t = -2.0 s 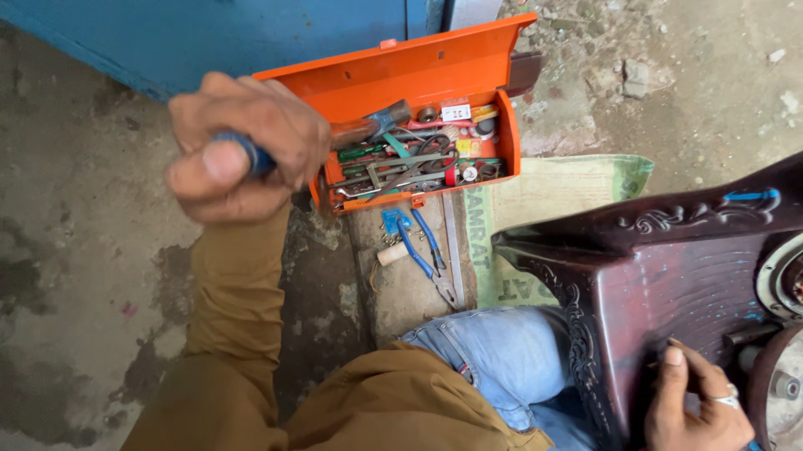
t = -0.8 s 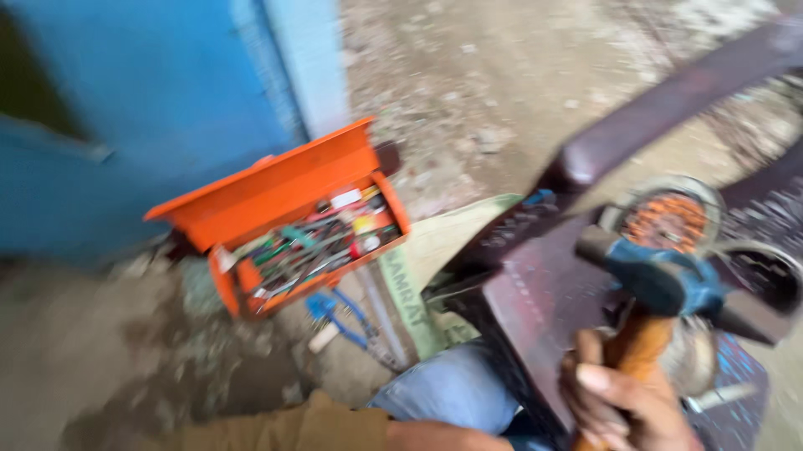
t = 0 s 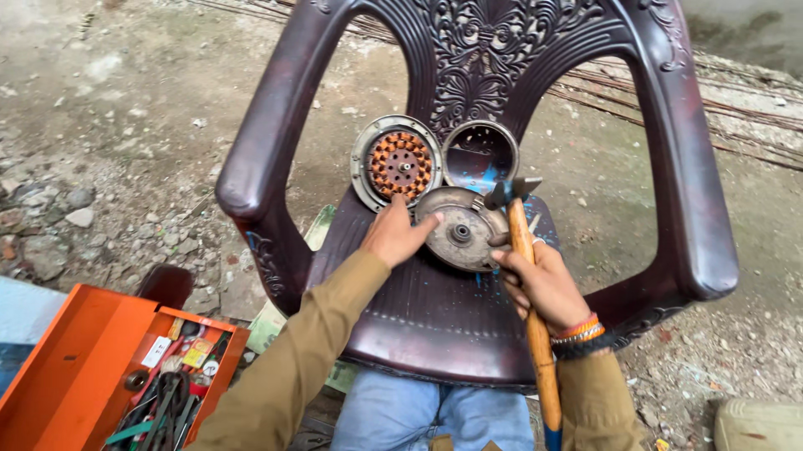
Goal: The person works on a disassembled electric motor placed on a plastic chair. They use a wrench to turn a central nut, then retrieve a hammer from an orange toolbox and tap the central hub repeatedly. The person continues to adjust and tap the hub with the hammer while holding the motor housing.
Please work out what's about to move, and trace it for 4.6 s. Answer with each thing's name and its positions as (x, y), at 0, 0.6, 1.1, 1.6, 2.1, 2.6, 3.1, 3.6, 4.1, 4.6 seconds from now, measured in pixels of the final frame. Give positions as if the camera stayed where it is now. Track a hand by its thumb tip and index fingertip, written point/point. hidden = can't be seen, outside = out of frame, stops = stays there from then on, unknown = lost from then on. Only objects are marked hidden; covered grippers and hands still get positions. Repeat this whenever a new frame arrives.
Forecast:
hammer with wooden handle and blue head: (532, 301) (523, 299) (518, 303) (506, 300) (496, 297) (497, 304) (525, 236) (485, 275) (480, 269) (491, 269)
round metal motor cover with central hub: (460, 231) (453, 231) (455, 225) (453, 221) (446, 221) (439, 220) (447, 211) (441, 195) stops
left hand: (440, 216)/(407, 199) (421, 214)/(408, 201) (416, 208)/(411, 198) (413, 196)/(409, 195) (406, 192)/(403, 195) (411, 195)/(403, 192) (415, 197)/(415, 188) (403, 205)/(404, 201) stops
right hand: (494, 255)/(505, 262) (490, 248)/(483, 250) (489, 253)/(481, 254) (482, 257)/(474, 258) (472, 261)/(464, 264) (469, 261)/(456, 249) (516, 188)/(511, 171) (452, 227)/(461, 201) (447, 216)/(462, 187) (462, 218)/(478, 187)

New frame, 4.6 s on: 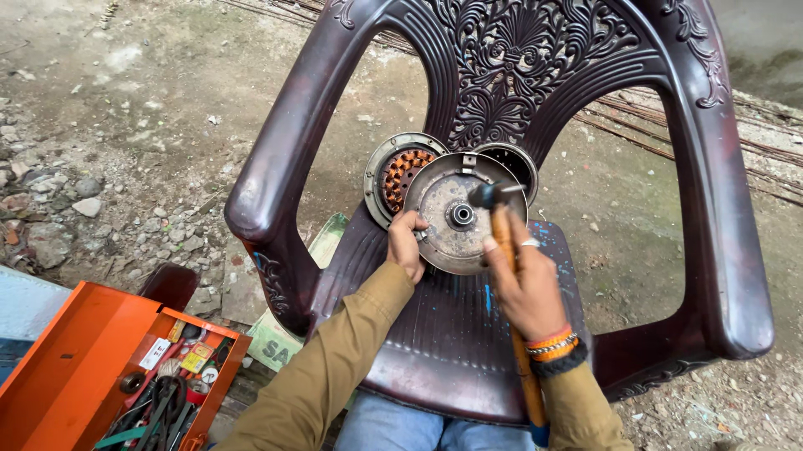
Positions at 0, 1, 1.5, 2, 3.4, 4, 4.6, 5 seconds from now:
hammer with wooden handle and blue head: (517, 298) (504, 297) (498, 306) (516, 293) (502, 307) (520, 301) (535, 288) (528, 288)
left hand: (419, 221)/(419, 216) (422, 222)/(426, 218) (421, 218)/(421, 216) (421, 219)/(425, 215) (427, 224)/(434, 214) (424, 214)/(426, 215) (417, 212)/(424, 211) (424, 206)/(436, 204)
right hand: (490, 243)/(507, 210) (475, 245)/(484, 219) (467, 255)/(473, 230) (496, 240)/(511, 205) (461, 244)/(479, 214) (521, 224)/(513, 221) (543, 216)/(551, 208) (519, 221)/(534, 211)

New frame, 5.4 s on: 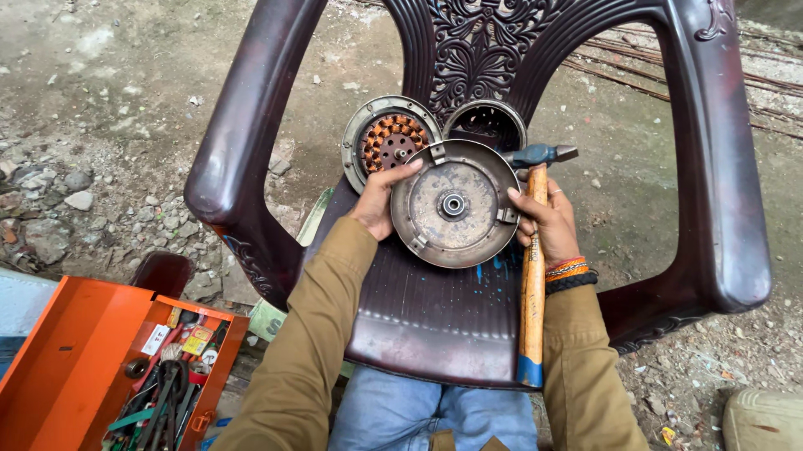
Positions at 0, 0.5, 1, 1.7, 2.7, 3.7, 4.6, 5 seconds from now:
hammer with wooden handle and blue head: (534, 261) (532, 255) (514, 261) (494, 272) (528, 192) (528, 173) (523, 181) (518, 179)
round metal motor cover with central hub: (453, 204) (447, 193) (447, 179) (443, 177) (441, 166) (435, 156) stops
left hand: (415, 161)/(429, 166) (407, 166)/(431, 166) (406, 169)/(429, 164) (409, 170)/(424, 168) (403, 164)/(418, 161) (393, 160)/(409, 155) stops
right hand: (513, 194)/(522, 176) (515, 190)/(520, 177) (498, 206)/(499, 176) (472, 211)/(473, 186) (501, 194)/(522, 161) (500, 153)/(506, 143) (485, 153)/(499, 145) (483, 148)/(499, 138)

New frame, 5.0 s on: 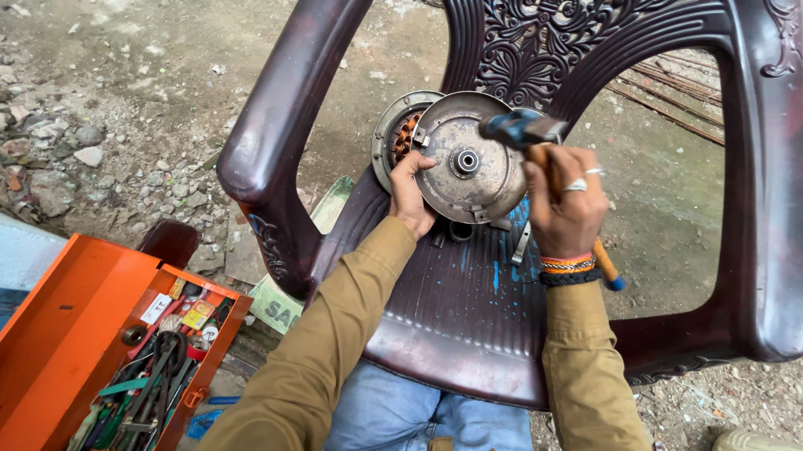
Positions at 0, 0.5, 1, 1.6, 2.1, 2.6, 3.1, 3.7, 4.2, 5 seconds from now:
hammer with wooden handle and blue head: (561, 194) (561, 205) (561, 219) (570, 221) (571, 209) (570, 219) (571, 226) (570, 229) (571, 226) (570, 222)
round metal motor cover with central hub: (469, 159) (472, 158) (473, 169) (482, 168) (477, 167) (478, 163) (481, 171) stops
right hand: (529, 158)/(547, 149) (513, 164)/(530, 149) (502, 185)/(515, 169) (508, 187)/(522, 170) (529, 173)/(547, 159) (515, 180)/(531, 164) (510, 190)/(525, 174) (508, 192)/(525, 177) (510, 193)/(527, 176) (517, 187)/(535, 170)

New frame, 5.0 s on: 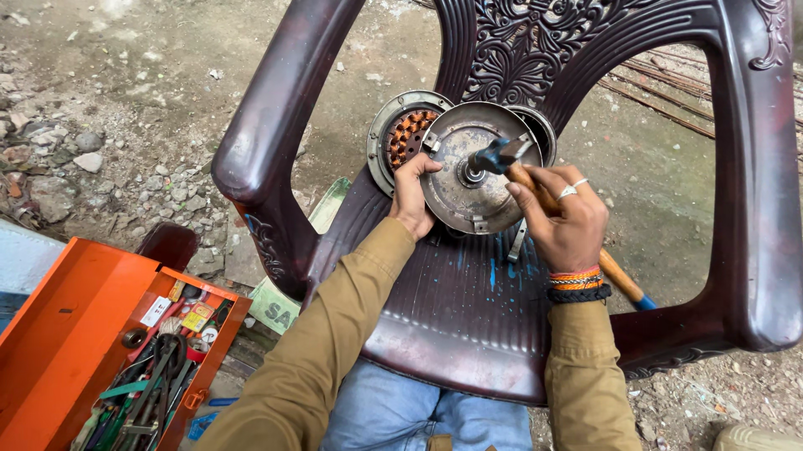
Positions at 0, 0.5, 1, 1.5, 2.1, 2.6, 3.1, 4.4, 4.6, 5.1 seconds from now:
hammer with wooden handle and blue head: (565, 218) (561, 225) (558, 225) (551, 223) (557, 226) (560, 227) (553, 231) (561, 240) (555, 245) (556, 239)
round metal motor cover with central hub: (477, 169) (474, 169) (474, 172) (476, 172) (476, 175) (472, 169) (477, 174) (462, 189) (464, 188) (471, 195)
right hand: (511, 184)/(529, 167) (505, 194)/(521, 178) (509, 189)/(527, 174) (502, 191)/(519, 175) (507, 188)/(525, 174) (513, 190)/(531, 175) (502, 197)/(520, 182) (506, 205)/(520, 194) (496, 211)/(511, 199) (502, 203)/(518, 193)

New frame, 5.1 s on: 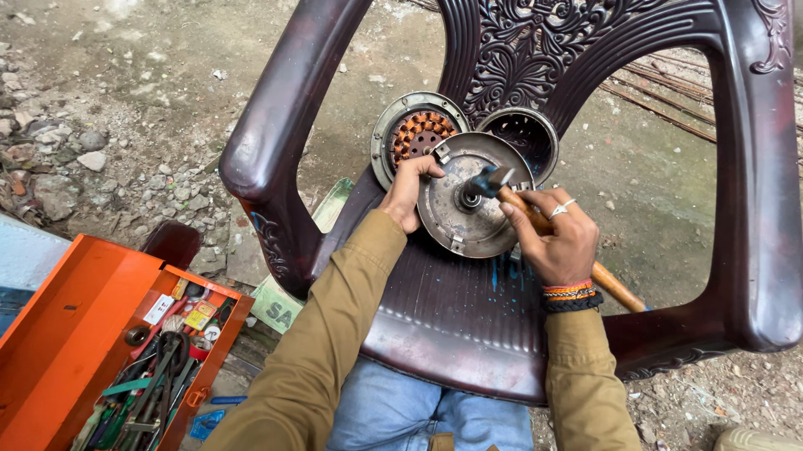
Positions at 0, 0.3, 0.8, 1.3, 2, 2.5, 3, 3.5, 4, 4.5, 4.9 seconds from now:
right hand: (504, 204)/(520, 194) (505, 205)/(523, 196) (501, 207)/(518, 196) (508, 205)/(524, 197) (507, 205)/(524, 197) (506, 206)/(522, 196) (507, 207)/(523, 197) (512, 209)/(529, 200) (507, 213)/(525, 204) (511, 213)/(526, 204) (519, 210)/(535, 202)

